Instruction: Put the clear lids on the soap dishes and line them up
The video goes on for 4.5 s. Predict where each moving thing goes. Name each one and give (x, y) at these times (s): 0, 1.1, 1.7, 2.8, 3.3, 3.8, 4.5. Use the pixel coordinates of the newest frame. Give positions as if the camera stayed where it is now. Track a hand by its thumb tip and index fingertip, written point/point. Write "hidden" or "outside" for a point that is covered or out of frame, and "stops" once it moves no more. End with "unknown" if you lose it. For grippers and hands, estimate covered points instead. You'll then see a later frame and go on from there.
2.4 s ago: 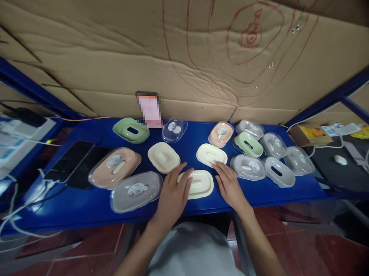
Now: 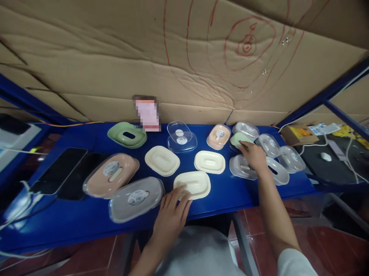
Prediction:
green slotted soap tray: (242, 142) (192, 193) (194, 194) (193, 191) (193, 189) (260, 135) (251, 127)
clear lid with sticker: (179, 133) (179, 133) (180, 134) (193, 188) (193, 187) (261, 132) (251, 125)
left hand: (188, 200)/(192, 195) (186, 209)/(191, 192) (189, 210)/(192, 194) (187, 205)/(179, 183) (187, 203)/(179, 182) (185, 205)/(181, 186) (191, 181)/(193, 167)
right hand: (242, 144)/(241, 141) (196, 213)/(182, 207) (177, 150)/(180, 131) (198, 207)/(189, 191) (199, 205)/(190, 190) (256, 147)/(268, 132) (212, 170)/(207, 160)

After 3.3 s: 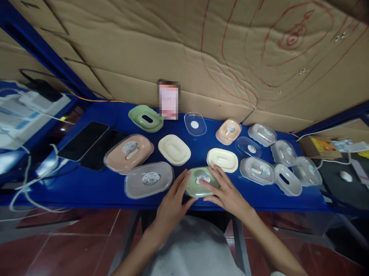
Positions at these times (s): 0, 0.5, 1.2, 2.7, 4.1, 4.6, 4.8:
cream soap dish base: (174, 150) (174, 150) (176, 149) (198, 190) hidden hidden hidden
cream soap dish base: (222, 160) (222, 160) (223, 159) (231, 153) stops
green slotted soap tray: (202, 182) (280, 140) (271, 130) stops
green slotted soap tray: (146, 118) (146, 118) (146, 118) (196, 161) (204, 181) (202, 178) (201, 177)
clear lid with sticker: (203, 179) (281, 137) (272, 127) stops
clear lid with sticker: (195, 124) (195, 124) (195, 124) (195, 124) (197, 125) (205, 148) (208, 149)
left hand: (194, 194)/(190, 172) (192, 195)/(191, 176) (200, 173)/(204, 160) (189, 206)/(202, 202) (200, 196)/(203, 188) (197, 192)/(200, 185) (196, 192)/(199, 185)
right hand: (205, 198)/(199, 181) (272, 152)/(289, 138) (222, 167)/(218, 156) (203, 179)/(199, 165) (192, 138)/(189, 134) (207, 162)/(205, 148) (208, 158)/(206, 146)

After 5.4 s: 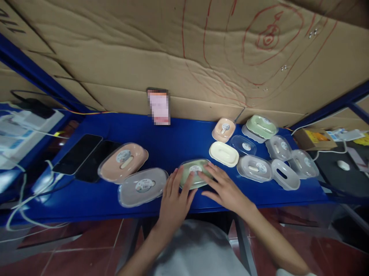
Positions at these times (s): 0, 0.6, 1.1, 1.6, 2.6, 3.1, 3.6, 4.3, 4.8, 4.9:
cream soap dish base: (224, 154) (224, 154) (204, 170) (184, 188) hidden hidden hidden hidden hidden hidden
green slotted soap tray: (195, 174) (196, 162) (190, 132) stops
clear lid with sticker: (195, 170) (196, 159) (191, 129) stops
clear lid with sticker: (244, 145) (244, 145) (244, 145) (218, 154) (203, 152) (207, 158) (192, 182) (195, 182) (245, 139) (245, 139)
grey slotted soap tray: (285, 175) (285, 175) (285, 175) (285, 175) (194, 185) (189, 187) (191, 185) (194, 184) (245, 141) (245, 141)
grey slotted soap tray: (143, 189) (143, 189) (165, 159) (165, 159) (165, 159) (165, 159) (165, 159) (165, 159) (174, 158) (182, 156)
clear lid with sticker: (144, 185) (144, 185) (166, 155) (166, 155) (166, 155) (166, 155) (166, 155) (166, 155) (175, 154) (184, 153)
left hand: (194, 188)/(194, 174) (181, 192)/(184, 182) (185, 182)/(189, 165) (178, 204)/(186, 200) (186, 200)/(190, 185) (178, 201)/(187, 187) (180, 197)/(179, 173) (182, 196)/(183, 175) (177, 175)/(178, 160) (181, 173)/(184, 159)
right hand: (204, 189)/(199, 172) (209, 169)/(201, 157) (217, 179)/(211, 164) (211, 164)/(211, 149) (206, 201)/(196, 194) (212, 168)/(205, 155) (197, 200)/(186, 188) (202, 195)/(191, 185) (248, 137)/(251, 124) (255, 131)/(260, 119)

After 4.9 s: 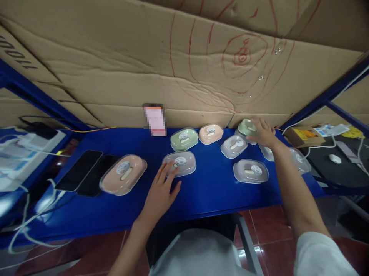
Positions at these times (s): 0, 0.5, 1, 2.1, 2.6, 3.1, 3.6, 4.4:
green slotted soap tray: (249, 127) (225, 136) (221, 130) stops
green slotted soap tray: (184, 140) (184, 140) (184, 140) (184, 140) (184, 140) (175, 145) stops
clear lid with sticker: (250, 124) (225, 133) (223, 129) stops
clear lid with sticker: (184, 136) (184, 136) (184, 136) (184, 136) (184, 136) (172, 140) (167, 138) (168, 136)
peach slotted soap tray: (123, 175) (123, 175) (123, 175) (158, 167) (131, 169) (133, 163) stops
cream soap dish base: hidden hidden hidden (172, 174) (165, 193) stops
grey slotted soap tray: (179, 164) (198, 157) (197, 153) (197, 153) (196, 152) (198, 149) stops
clear lid with sticker: (180, 161) (199, 154) (199, 149) (199, 149) (196, 149) (198, 145) stops
grey slotted soap tray: (251, 172) (251, 172) (248, 171) (218, 166) (215, 149) (220, 153) stops
clear lid with sticker: (254, 169) (254, 169) (250, 169) (250, 156) stops
left hand: (178, 181)/(180, 167) (194, 168)/(200, 161) (139, 185)/(130, 168) (159, 184)/(161, 174) (162, 166)/(164, 155) (171, 148)/(169, 141) (185, 159)/(186, 149) (178, 154)/(182, 146)
right hand: (245, 134)/(249, 123) (229, 140)/(224, 132) (254, 182)/(253, 165) (222, 181)/(214, 172) (197, 163)/(185, 151) (200, 157)/(189, 145) (200, 152)/(194, 142) (197, 155)/(193, 146)

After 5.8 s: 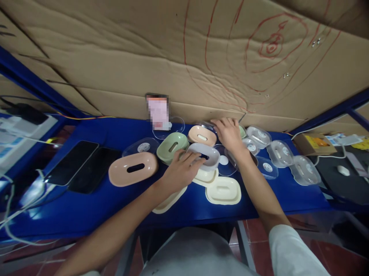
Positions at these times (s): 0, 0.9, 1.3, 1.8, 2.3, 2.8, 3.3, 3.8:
green slotted soap tray: (239, 131) (239, 131) (229, 133) (225, 135) (220, 125) (224, 137) stops
clear lid with sticker: (234, 130) (234, 130) (230, 130) (226, 132) (218, 122) stops
grey slotted soap tray: (204, 156) (205, 164) (204, 162) (203, 162) (203, 161) (195, 163) stops
clear lid with sticker: (205, 127) (198, 126) stops
grey slotted soap tray: (238, 159) (238, 159) (238, 159) (238, 159) (238, 159) (238, 159) (238, 159) (260, 176)
left hand: (194, 165)/(204, 161) (203, 178)/(201, 176) (202, 175)/(202, 173) (202, 175)/(201, 173) (201, 174)/(202, 172) (203, 180)/(207, 178) (196, 187)/(204, 173) (139, 175)/(136, 152)
right hand: (213, 129)/(209, 124) (205, 140)/(196, 133) (231, 141)/(227, 125) (223, 143)/(223, 139) (222, 129)/(219, 126) (249, 151)/(250, 143) (290, 173)/(275, 170) (282, 180)/(276, 173)

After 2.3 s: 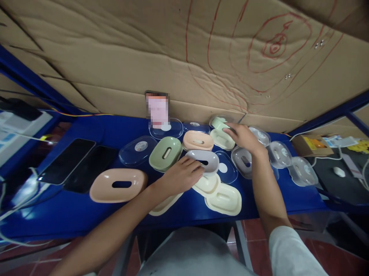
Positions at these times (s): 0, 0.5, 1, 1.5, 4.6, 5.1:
green slotted soap tray: (220, 125) (227, 136) stops
grey slotted soap tray: (250, 149) (250, 149) (250, 149) (250, 149) (250, 149) (243, 162)
grey slotted soap tray: (202, 161) (195, 163) stops
grey slotted soap tray: (244, 163) (244, 163) (244, 163) (261, 177) (193, 146) (193, 146)
left hand: (201, 174)/(202, 171) (203, 180)/(207, 178) (196, 187)/(203, 173) (137, 175)/(135, 151) unknown
right hand: (223, 129)/(219, 126) (249, 151)/(249, 143) (289, 174)/(275, 170) (281, 181)/(275, 174) (259, 155)/(259, 146) (235, 154)/(232, 144)

